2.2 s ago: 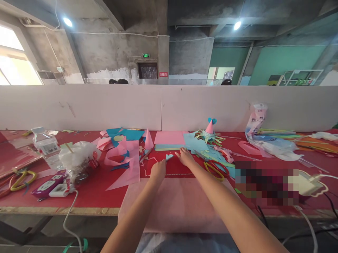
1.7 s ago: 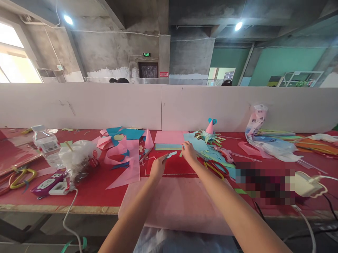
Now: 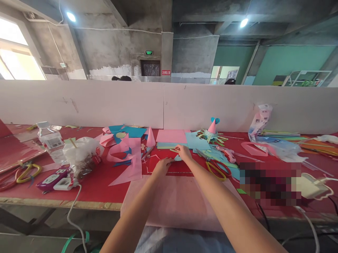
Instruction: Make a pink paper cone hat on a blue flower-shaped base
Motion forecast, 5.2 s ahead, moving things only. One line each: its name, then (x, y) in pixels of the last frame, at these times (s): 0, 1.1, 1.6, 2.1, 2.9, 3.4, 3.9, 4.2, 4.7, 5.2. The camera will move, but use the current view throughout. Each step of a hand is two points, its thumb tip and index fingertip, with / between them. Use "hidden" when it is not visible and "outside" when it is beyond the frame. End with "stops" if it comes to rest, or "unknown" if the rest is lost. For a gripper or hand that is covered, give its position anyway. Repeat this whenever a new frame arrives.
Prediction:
light blue paper flower: (178, 159) (176, 158) (178, 166) (180, 165) (183, 165) stops
light green paper strips: (174, 150) (176, 149) (154, 157) (159, 159) (161, 159) (178, 153) (172, 155) (168, 154) (164, 152) (169, 154)
left hand: (169, 164)/(176, 160) (170, 163)/(176, 160) (175, 166)/(180, 164) (176, 167)/(181, 165) unknown
right hand: (177, 150)/(175, 149) (178, 148)/(179, 148) (157, 156)/(157, 152) (157, 155)/(158, 155) (158, 158)/(159, 159) (178, 143)/(178, 144) (176, 146)/(175, 148) (177, 152)/(174, 157) (171, 171)/(170, 175) (201, 168)/(201, 172)

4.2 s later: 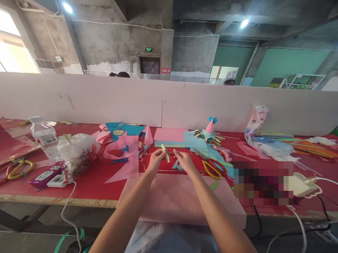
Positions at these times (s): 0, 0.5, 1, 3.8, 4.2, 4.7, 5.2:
light green paper strips: (165, 152) (161, 150) (166, 153) (192, 162) (194, 161) (192, 158) (191, 158)
left hand: (166, 151)/(165, 155) (162, 149)/(161, 154) (169, 150)/(167, 154) (194, 164)/(189, 165) (192, 161)/(191, 164) (189, 157)/(190, 156) (190, 159)/(190, 156)
right hand: (174, 150)/(171, 156) (168, 170)/(167, 173) (198, 167)/(198, 170) (195, 160)/(195, 164) (197, 159)/(196, 163) (195, 159)/(193, 160) (195, 158)/(190, 161)

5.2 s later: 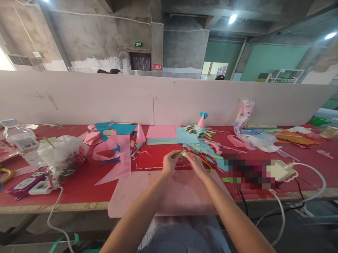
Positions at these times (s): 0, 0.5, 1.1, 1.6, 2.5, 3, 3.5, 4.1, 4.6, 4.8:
light blue paper flower: (169, 158) (169, 158) (169, 158) (169, 158) (169, 158) (169, 158) (169, 158) (169, 158) (168, 147) (164, 149)
light green paper strips: (183, 153) (182, 151) (193, 152) (196, 150) (199, 147) (199, 147) (199, 147) hidden hidden hidden
pink paper sheet with cutouts: (116, 157) (116, 157) (116, 157) (116, 157) (116, 157) (116, 157) (106, 155) (105, 163) stops
left hand: (182, 154)/(181, 151) (179, 154)/(179, 153) (178, 154)/(180, 153) (176, 154)/(180, 153) (176, 154)/(177, 154) (143, 153)/(143, 153) (121, 155)/(120, 154) (148, 146)/(151, 143) (161, 147)/(162, 144) (164, 148)/(162, 142)
right hand: (186, 154)/(181, 156) (181, 160)/(180, 156) (195, 151)/(197, 155) unknown

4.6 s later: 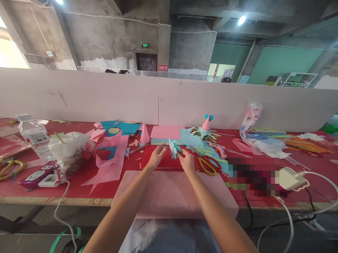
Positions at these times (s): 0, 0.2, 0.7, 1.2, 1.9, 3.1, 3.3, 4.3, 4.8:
light blue paper flower: (174, 148) (170, 150) (167, 150) (165, 149) (174, 151) (162, 145) (158, 144) (179, 145) (189, 139)
left hand: (166, 148)/(166, 145) (168, 149)/(167, 143) (164, 148)/(164, 150) (162, 146)/(163, 149) (167, 151)/(165, 154) (155, 144)/(156, 144) (153, 143)/(153, 143) (164, 147)/(166, 149) (165, 149)/(166, 148)
right hand: (178, 151)/(178, 155) (175, 154)/(175, 156) (178, 152)/(178, 158) (179, 152)/(176, 155) (183, 150)/(184, 155) (193, 147)/(194, 150) (197, 147)/(199, 149) (183, 150)/(186, 157) (195, 146)/(188, 147)

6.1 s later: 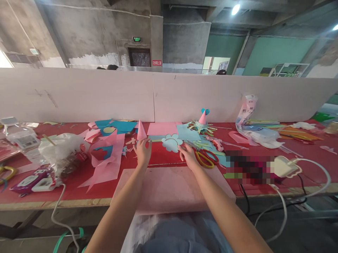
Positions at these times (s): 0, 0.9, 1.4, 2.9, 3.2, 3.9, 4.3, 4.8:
light blue paper flower: (172, 143) (169, 150) (168, 149) (170, 149) (172, 147) (176, 147) (171, 154) (173, 156)
plain pink paper cone: (142, 131) (142, 131) (142, 131) (142, 136) (147, 137) (159, 140) (163, 144) (169, 146)
left hand: (150, 142)/(151, 140) (163, 147)/(157, 153) (162, 146)/(158, 151) (145, 122)/(147, 119) unknown
right hand: (180, 146)/(178, 142) (177, 148)/(177, 150) (177, 148)/(177, 150) (178, 148)/(179, 150) (180, 147)/(180, 149) (185, 146)/(184, 147) (179, 149)/(177, 150) (179, 150)/(178, 148)

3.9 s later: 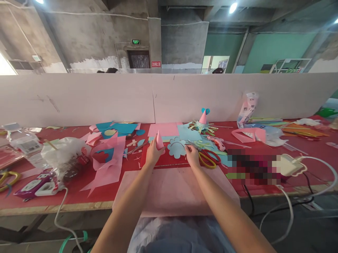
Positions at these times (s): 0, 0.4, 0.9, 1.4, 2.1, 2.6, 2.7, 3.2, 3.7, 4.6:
light blue paper flower: (177, 148) (172, 155) stops
plain pink paper cone: (160, 141) (164, 145) (170, 147) (171, 148) (173, 148) (172, 146) stops
left hand: (164, 147)/(156, 135) (166, 144)/(160, 136) (173, 152)/(169, 139) (162, 148)/(163, 146) (164, 148)/(166, 145) (174, 158)/(168, 141) (174, 157)/(168, 141) (173, 154)/(167, 139) (153, 140)/(156, 138) (173, 155)/(169, 142)
right hand: (186, 146)/(184, 147) (180, 150)/(178, 151) (180, 151)/(179, 148) (183, 151)/(180, 149) (183, 152)/(180, 150) (183, 153)/(179, 152) (183, 153)/(180, 152) (183, 153)/(180, 152) (186, 151)/(183, 149) (184, 151)/(182, 149)

